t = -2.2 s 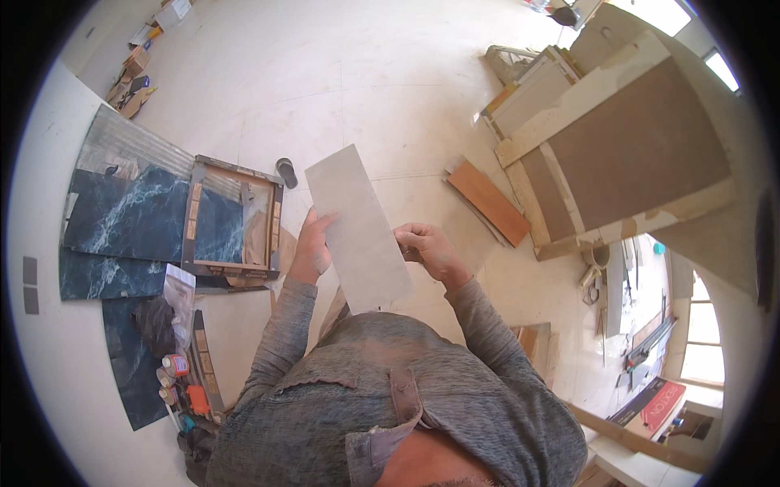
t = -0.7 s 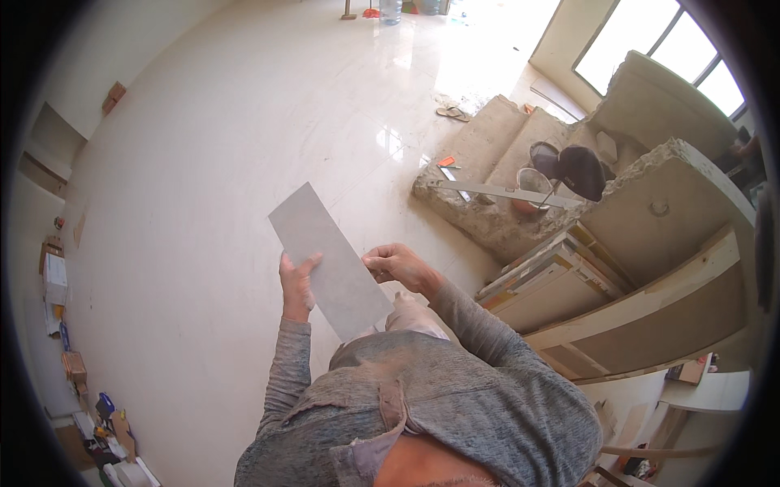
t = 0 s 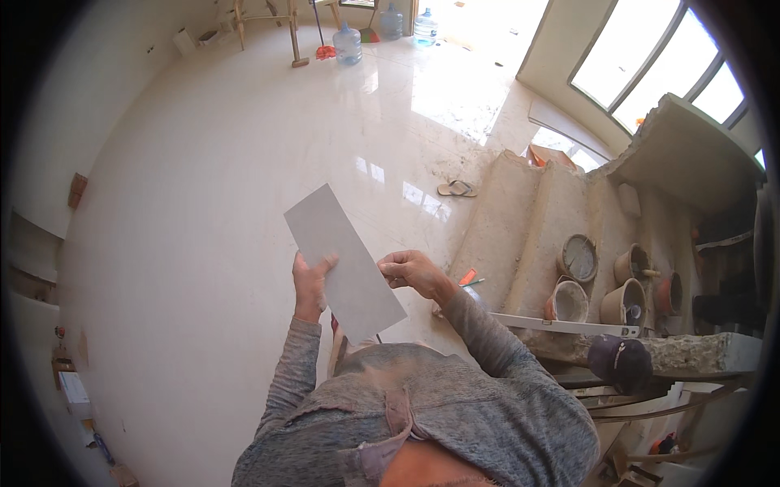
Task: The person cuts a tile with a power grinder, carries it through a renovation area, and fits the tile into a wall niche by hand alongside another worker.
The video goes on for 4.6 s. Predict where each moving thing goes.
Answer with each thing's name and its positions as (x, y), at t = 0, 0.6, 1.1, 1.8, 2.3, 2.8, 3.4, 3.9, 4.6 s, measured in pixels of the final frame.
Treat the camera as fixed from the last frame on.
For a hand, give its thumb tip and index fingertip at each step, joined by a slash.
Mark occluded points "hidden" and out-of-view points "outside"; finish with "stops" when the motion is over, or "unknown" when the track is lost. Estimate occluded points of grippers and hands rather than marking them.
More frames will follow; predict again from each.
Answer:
light grey rectangular tile: (345, 263) (374, 80) (406, 26) outside outside outside outside outside outside
left hand: (333, 257)/(319, 244) (371, 73)/(368, 71) (404, 21)/(401, 23) outside outside outside outside outside outside
right hand: (379, 264)/(376, 273) (399, 87)/(393, 92) (423, 29)/(419, 33) (458, 2)/(455, 4) outside outside outside outside outside

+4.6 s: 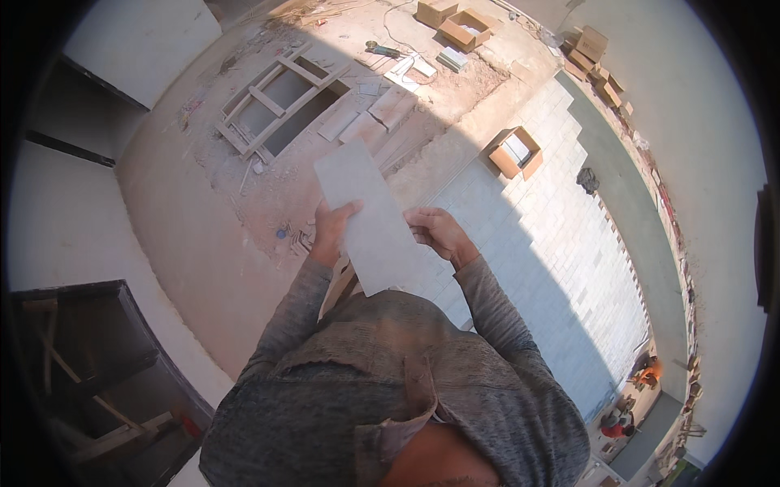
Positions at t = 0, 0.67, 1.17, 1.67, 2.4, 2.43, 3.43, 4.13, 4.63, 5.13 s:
light grey rectangular tile: (369, 219) (418, 38) (420, 11) (400, 33) (383, 108) (382, 109) (381, 109) (383, 97) stops
blue angle grinder: (383, 50) (383, 50) (383, 50) (383, 50) (380, 51) (381, 51) (391, 60) (389, 68) (387, 72) (386, 76)
left hand: (360, 201)/(355, 190) (407, 45)/(400, 46) (409, 20)/(404, 25) (393, 45)/(390, 50) (376, 116)/(374, 123) (376, 116)/(374, 124) (376, 118)/(380, 128) (406, 81)/(401, 84) (411, 75)/(403, 80) (394, 93)/(384, 98)
right hand: (408, 212)/(400, 215) (441, 49)/(436, 53) (439, 16)/(434, 20) (406, 34)/(406, 38) (385, 56)/(387, 49) (385, 56)/(387, 50) (395, 63)/(390, 64) (394, 70)/(389, 71) (388, 73)/(385, 75) (391, 77)/(385, 77)

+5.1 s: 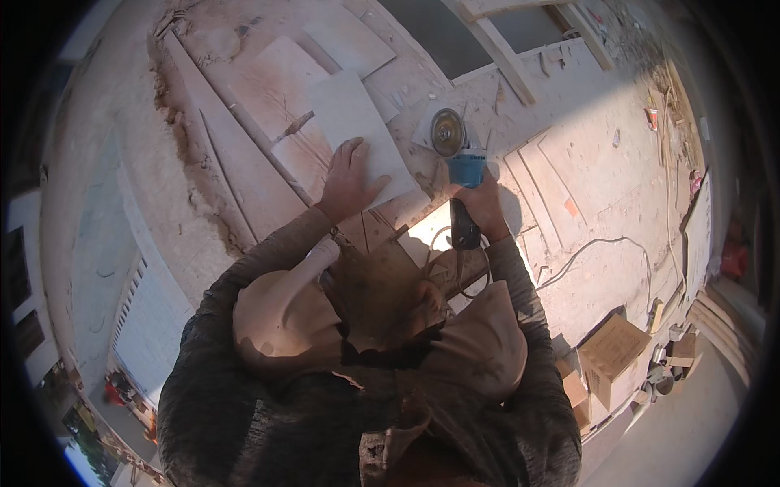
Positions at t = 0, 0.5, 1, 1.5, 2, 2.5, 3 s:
blue angle grinder: (463, 174) (449, 185) (444, 184) (439, 179) (435, 173) (432, 165) (427, 159)
left hand: (389, 182)/(369, 144) (368, 166)/(337, 125) unknown
right hand: (452, 189)/(463, 172) (444, 199)/(460, 177) (443, 203)/(456, 179) (436, 201)/(453, 176) (432, 195)/(451, 164) (426, 184)/(449, 162) (419, 173)/(445, 157)

